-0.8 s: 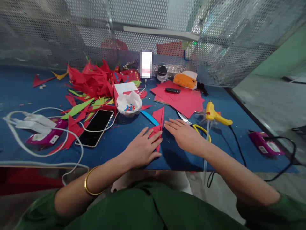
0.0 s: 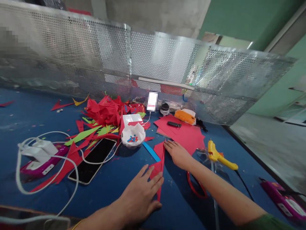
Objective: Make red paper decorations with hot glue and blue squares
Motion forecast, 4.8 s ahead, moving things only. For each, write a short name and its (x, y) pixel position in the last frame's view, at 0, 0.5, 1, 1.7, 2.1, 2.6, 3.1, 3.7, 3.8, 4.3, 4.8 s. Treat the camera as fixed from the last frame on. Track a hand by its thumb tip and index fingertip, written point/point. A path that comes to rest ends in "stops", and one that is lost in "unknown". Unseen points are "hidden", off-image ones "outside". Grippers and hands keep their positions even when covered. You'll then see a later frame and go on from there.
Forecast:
folded red paper decoration: (160, 164) (160, 164) (160, 164) (161, 168) (163, 168) (163, 165) (163, 164) (162, 163) (163, 164) (164, 175) (163, 175)
left hand: (165, 207)/(165, 180) (164, 206)/(166, 180) (164, 205)/(165, 180) (153, 175)/(156, 164) (152, 187)/(155, 173) (154, 188)/(161, 180) (157, 187)/(162, 182) (157, 187)/(162, 181) (159, 187)/(162, 183) (159, 202)/(163, 196) (159, 198)/(158, 197)
right hand: (172, 152)/(163, 144) (170, 148)/(164, 140) (170, 151)/(163, 144) (172, 172)/(170, 162) (165, 200)/(162, 188) (165, 202)/(161, 192) (164, 201)/(161, 197) (163, 196)/(162, 195) (166, 196)/(163, 196) (173, 203)/(167, 189) (173, 200)/(166, 190)

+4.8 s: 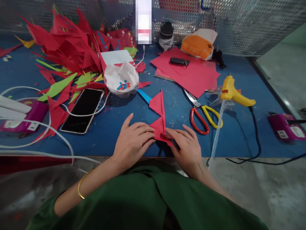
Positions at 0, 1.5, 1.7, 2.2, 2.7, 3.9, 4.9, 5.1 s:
folded red paper decoration: (160, 119) (159, 115) (159, 115) (159, 115) (160, 114) stops
left hand: (156, 138)/(156, 138) (153, 131)/(152, 134) (153, 131)/(151, 133) (154, 132)/(156, 131) (162, 148)/(164, 135) (159, 140)/(164, 129) (155, 145)/(160, 133) (156, 145)/(160, 133)
right hand: (171, 138)/(164, 131) (167, 129)/(169, 126) (167, 130)/(170, 123) (167, 130)/(170, 122) (171, 132)/(169, 123) (161, 144)/(163, 124) (163, 149)/(163, 128) (164, 146)/(163, 128)

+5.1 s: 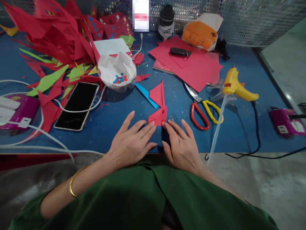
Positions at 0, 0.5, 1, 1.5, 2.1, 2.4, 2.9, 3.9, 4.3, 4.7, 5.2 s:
folded red paper decoration: (159, 107) (158, 107) (158, 108) (166, 109) (166, 106) (184, 98) (179, 101) (171, 106) (169, 102) (168, 103) (168, 106)
left hand: (154, 141)/(158, 129) (154, 140)/(157, 128) (152, 125)/(150, 117) (152, 118)/(153, 118) (95, 35)/(107, 22) (115, 0)/outside (174, 65)/(169, 60) (167, 109)/(171, 108) (163, 115)/(168, 112) (166, 117)/(164, 117) (163, 119)/(161, 121)
right hand: (163, 143)/(162, 124) (165, 142)/(163, 125) (161, 144)/(162, 125) (181, 115)/(178, 95) (178, 110)/(175, 102) (187, 101)/(188, 92) (141, 132)/(141, 110) (188, 129)/(182, 122) (176, 124)/(172, 121) (173, 123)/(168, 119) (175, 120)/(171, 119)

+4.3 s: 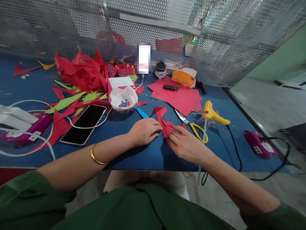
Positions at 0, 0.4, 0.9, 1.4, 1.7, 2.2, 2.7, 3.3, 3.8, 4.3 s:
left hand: (159, 134)/(163, 131) (161, 135)/(160, 135) (158, 137)/(157, 139) (158, 135)/(154, 137) (159, 135)/(155, 137) (156, 134)/(154, 138) (157, 134)/(154, 134) (156, 135)/(159, 133) (158, 140)/(161, 136) (163, 152)/(161, 137)
right hand: (169, 142)/(167, 139) (167, 140)/(163, 137) (169, 138)/(165, 137) (168, 138)/(168, 134) stops

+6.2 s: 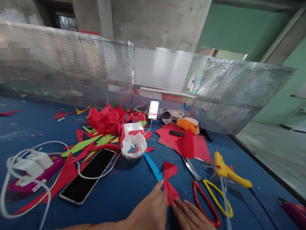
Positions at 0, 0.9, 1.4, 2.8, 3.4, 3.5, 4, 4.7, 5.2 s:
folded red paper decoration: (169, 183) (172, 181) (172, 181) (171, 179) (170, 180) (170, 180) (178, 171) (163, 174) (162, 176)
yellow hot glue gun: (227, 171) (227, 171) (227, 171) (227, 171) (227, 171) (227, 171) (227, 171) (223, 165) (224, 165)
left hand: (170, 214)/(168, 201) (174, 228)/(168, 206) outside/(170, 204) outside/(173, 202) (170, 202)/(169, 197) (168, 195)/(166, 194) (169, 158)/(170, 155) (173, 165)/(171, 171) (171, 166)/(170, 172)

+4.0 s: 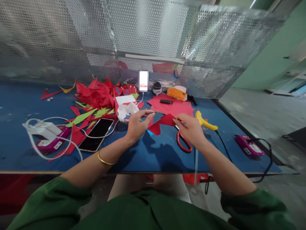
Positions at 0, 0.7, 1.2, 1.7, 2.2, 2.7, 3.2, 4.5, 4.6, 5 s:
folded red paper decoration: (162, 123) (151, 126) (150, 128) (148, 126) (147, 126) (147, 127) stops
yellow hot glue gun: (203, 122) (198, 118) (200, 120) (204, 110) (173, 114) (178, 125) (177, 127) stops
left hand: (154, 114)/(155, 114) (158, 120)/(157, 124) (157, 121)/(156, 125) (152, 118)/(153, 121) (151, 118)/(151, 120) (152, 118)/(153, 119) stops
right hand: (173, 120)/(172, 123) (194, 119)/(191, 112) (207, 126)/(203, 121) (195, 113)/(193, 113) (167, 117)/(165, 118) (169, 126)/(165, 126) (168, 128)/(166, 129) (166, 127)/(168, 131) stops

